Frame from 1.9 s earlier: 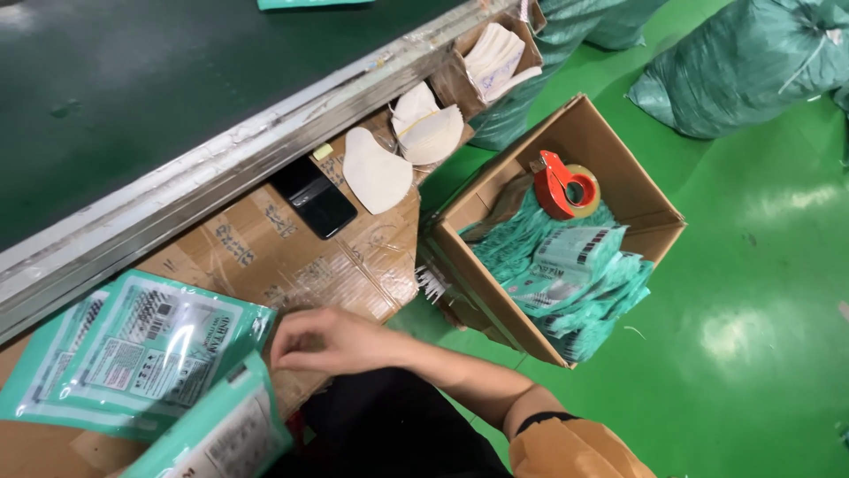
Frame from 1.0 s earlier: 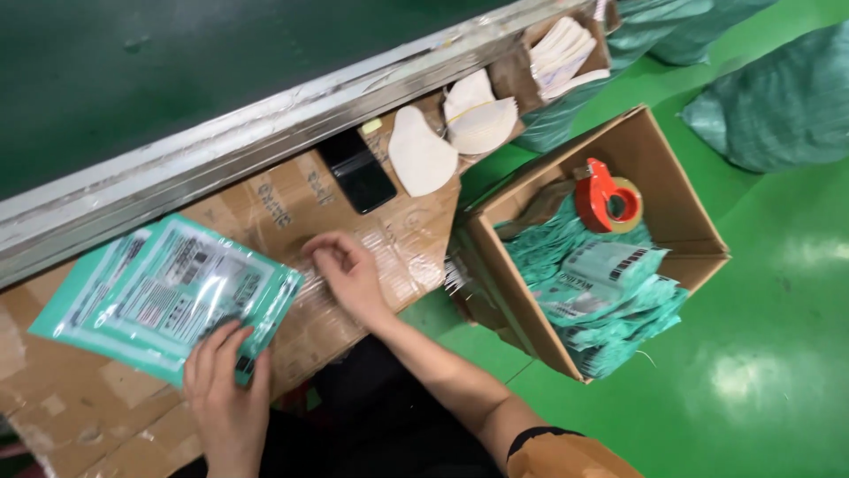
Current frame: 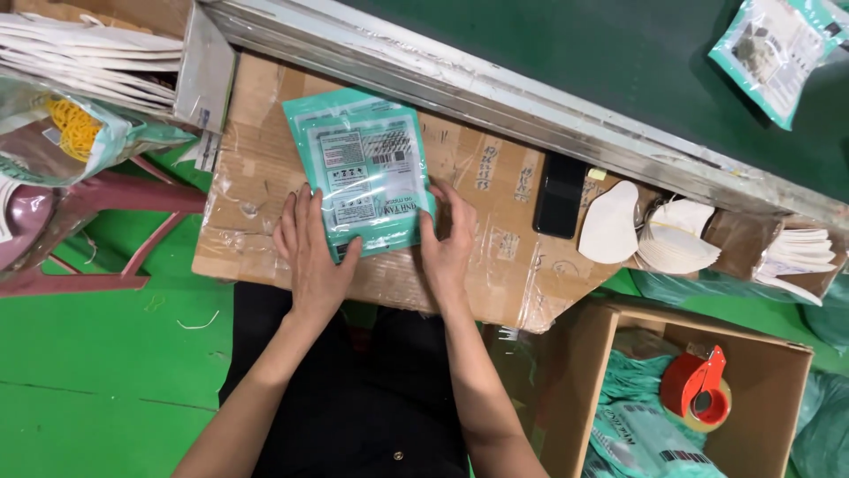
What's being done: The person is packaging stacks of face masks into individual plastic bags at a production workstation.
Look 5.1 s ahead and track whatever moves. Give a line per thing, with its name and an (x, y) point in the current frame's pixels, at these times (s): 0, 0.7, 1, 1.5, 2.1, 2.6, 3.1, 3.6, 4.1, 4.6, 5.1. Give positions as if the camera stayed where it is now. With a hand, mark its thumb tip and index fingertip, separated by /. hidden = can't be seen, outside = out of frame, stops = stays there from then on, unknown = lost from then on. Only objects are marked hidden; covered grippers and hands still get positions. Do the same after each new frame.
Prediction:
teal plastic mask bag: (369, 179) (363, 163) (363, 156) (388, 173) (388, 173) (388, 173) (388, 173) (388, 173) (377, 167) (389, 184) (463, 164)
stack of empty teal bags: (352, 166) (358, 163) (361, 155) (388, 171) stops
stack of white face masks: hidden hidden hidden outside (531, 213) (487, 237) (498, 255) (502, 252) (442, 239) (427, 250) (454, 244)
left hand: (358, 240)/(315, 190) (349, 212)/(300, 165) (352, 192)/(302, 144) (407, 32)/outside (517, 251)/(551, 237) (464, 276)/(460, 182) (468, 282)/(473, 213) (436, 257)/(433, 217) (390, 243)/(402, 222) (402, 231)/(409, 213) (411, 239)/(397, 217)
right hand: (423, 213)/(443, 184) (420, 190)/(437, 154) (405, 197)/(431, 154) (462, 195)/(482, 166) (520, 240)/(567, 199) (476, 263)/(550, 205) (461, 278)/(538, 216) (521, 271)/(524, 251) (477, 235)/(476, 213) (444, 237)/(442, 227) (469, 232)/(475, 223)

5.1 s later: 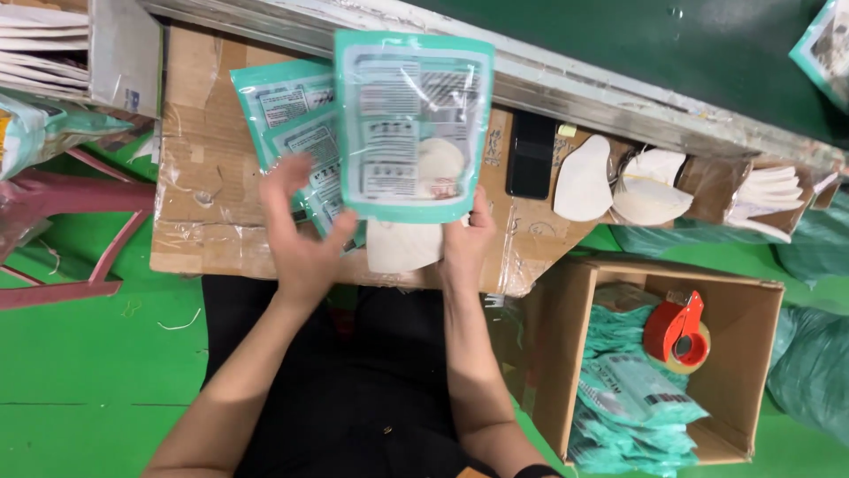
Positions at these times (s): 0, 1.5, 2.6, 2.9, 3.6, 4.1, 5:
teal plastic mask bag: (411, 126) (419, 246) hidden hidden hidden hidden hidden
teal plastic mask bag: (312, 162) (312, 162) (312, 162) (312, 162) (312, 162) (312, 162) (337, 160)
stack of white face masks: (414, 212) (408, 261) hidden hidden hidden hidden hidden
stack of white face masks: hidden hidden hidden outside (474, 214) (472, 209) (451, 214)
left hand: (366, 210)/(349, 189) (365, 204)/(367, 200) unknown
right hand: (432, 200)/(438, 190) (488, 204)/(486, 204) (745, 197)/(751, 170) (541, 178)/(554, 151) (457, 232)/(526, 175) (465, 237)/(496, 195) (482, 216)/(484, 212)

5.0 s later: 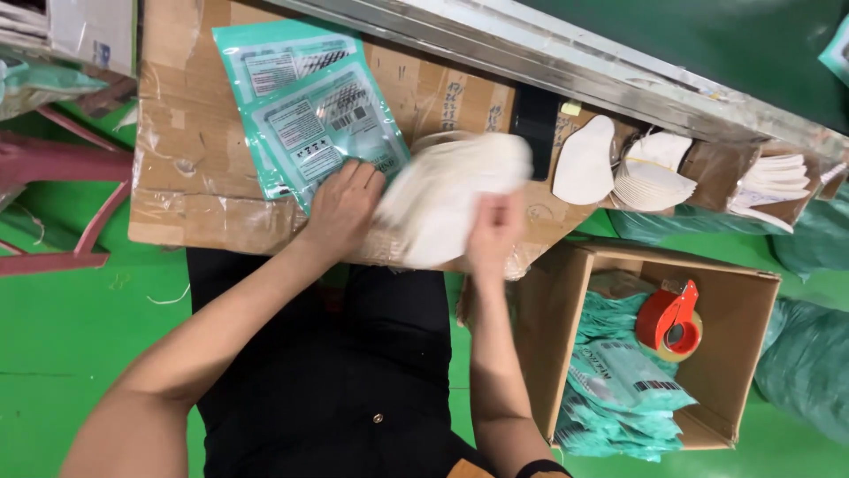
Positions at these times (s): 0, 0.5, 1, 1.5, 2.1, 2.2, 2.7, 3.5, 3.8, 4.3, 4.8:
teal plastic mask bag: (325, 133) (355, 118) (390, 113) (390, 129) (438, 210) (430, 221) (438, 223) (459, 227) (490, 250) hidden hidden
stack of white face masks: (448, 195) (393, 227) (405, 192) (401, 148) (412, 226) (406, 237) (413, 238) (394, 234) (426, 248) hidden hidden
left hand: (373, 206)/(376, 181) (376, 190)/(377, 182) (379, 192)/(375, 179) (420, 252)/(427, 241) (363, 178)/(363, 170) (356, 180)/(357, 178) (394, 194)/(392, 186) (411, 201)/(402, 184) (433, 210)/(434, 185) (423, 244)/(429, 222) (422, 247)/(430, 224)
right hand: (481, 197)/(483, 193) (406, 201)/(416, 190) (421, 184)/(432, 171) (423, 193)/(419, 177) (486, 195)/(496, 181) (486, 193)/(486, 192) (461, 195)/(460, 194) (418, 239)/(423, 206) (463, 244)/(464, 224) (522, 203)/(515, 194) (458, 222)/(459, 218)

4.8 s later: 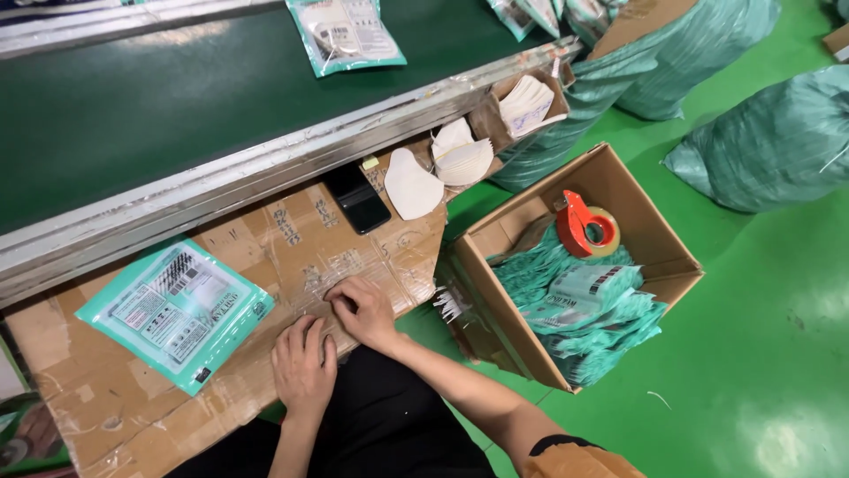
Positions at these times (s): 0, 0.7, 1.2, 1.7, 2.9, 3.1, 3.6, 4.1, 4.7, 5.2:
teal plastic mask bag: (176, 313) (176, 313) (176, 313) (176, 313) (176, 313) (176, 313) (176, 313) (176, 313) (161, 331) (197, 321)
stack of white face masks: hidden hidden hidden hidden hidden (261, 262) (298, 327) (304, 321) (254, 354) (265, 367)
right hand: (336, 300)/(333, 297) (336, 302)/(333, 300) (338, 302)/(335, 300) (334, 313)/(333, 310) (334, 299)/(332, 290) (320, 287)/(326, 239) (297, 359)/(304, 275) (315, 335)/(303, 302) (268, 328)/(262, 320) (268, 348)/(270, 332)

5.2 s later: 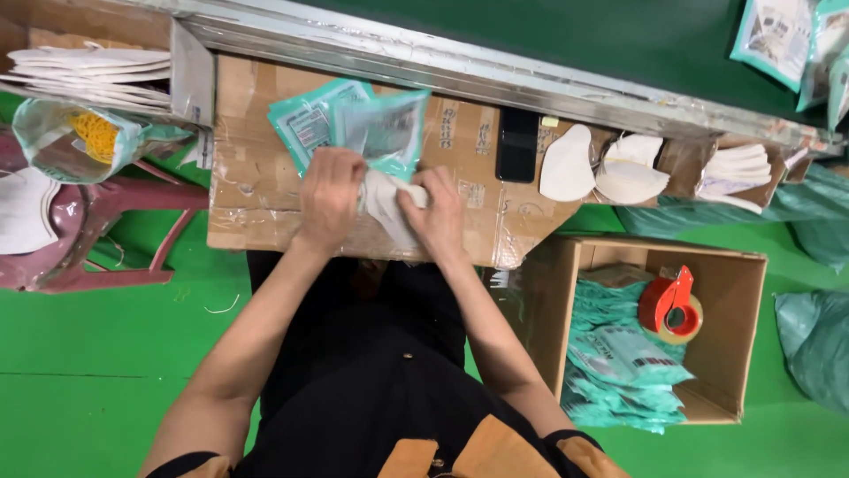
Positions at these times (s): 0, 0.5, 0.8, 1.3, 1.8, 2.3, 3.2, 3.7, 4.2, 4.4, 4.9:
teal plastic mask bag: (378, 133) (357, 163) (308, 144) (375, 195) (385, 237) (418, 237) (419, 219) hidden hidden hidden hidden
stack of white face masks: (391, 206) (402, 238) (374, 202) (385, 188) (399, 213) (419, 245) (420, 226) hidden hidden hidden hidden
stack of white face masks: hidden hidden hidden hidden hidden hidden hidden hidden (469, 205) (453, 216) (461, 226)
left hand: (366, 179)/(367, 170) (372, 211)/(366, 197) (357, 203)/(348, 197) (404, 291)/(408, 276) (422, 249)/(422, 229) (381, 214)/(380, 203) (407, 183)/(405, 174) (387, 12)/outside (445, 194)/(461, 182) (439, 215)/(451, 193) (434, 235)/(434, 194)
right hand: (404, 194)/(413, 183) (412, 203)/(429, 181) (403, 225)/(395, 212) (434, 230)/(426, 219) (429, 260)/(431, 249) (480, 211)/(480, 207) (436, 225)/(437, 206) (548, 162)/(544, 154) (480, 218)/(487, 202) (444, 225)/(451, 192) (453, 243)/(503, 180)

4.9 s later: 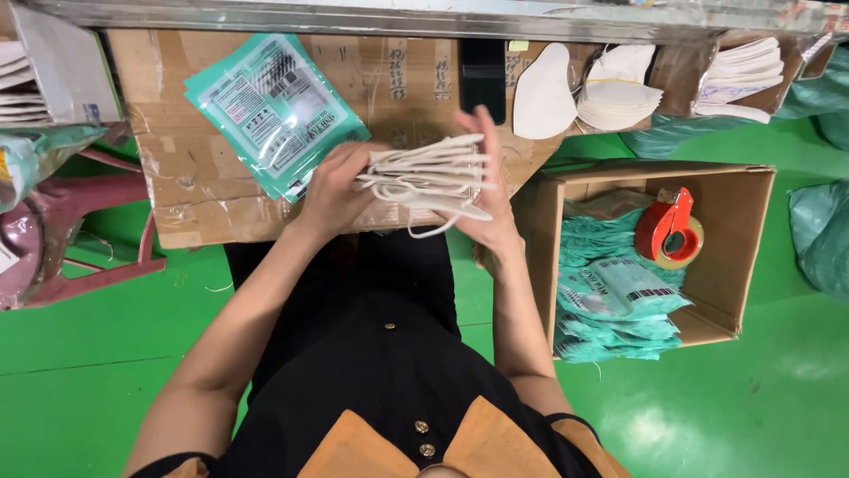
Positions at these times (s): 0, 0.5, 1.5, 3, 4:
teal plastic mask bag: (279, 114) (279, 114) (272, 101) (370, 180) (305, 278)
stack of white face masks: (424, 177) (422, 162) (383, 148) (392, 125) (376, 212)
left hand: (398, 188)/(390, 141) (425, 192)/(391, 95) (314, 153)/(320, 141) (391, 184)/(385, 163) (343, 206)/(339, 199)
right hand: (417, 199)/(465, 116) (419, 185)/(453, 114) (412, 139)/(412, 121) (406, 161)/(395, 160) (435, 186)/(430, 154)

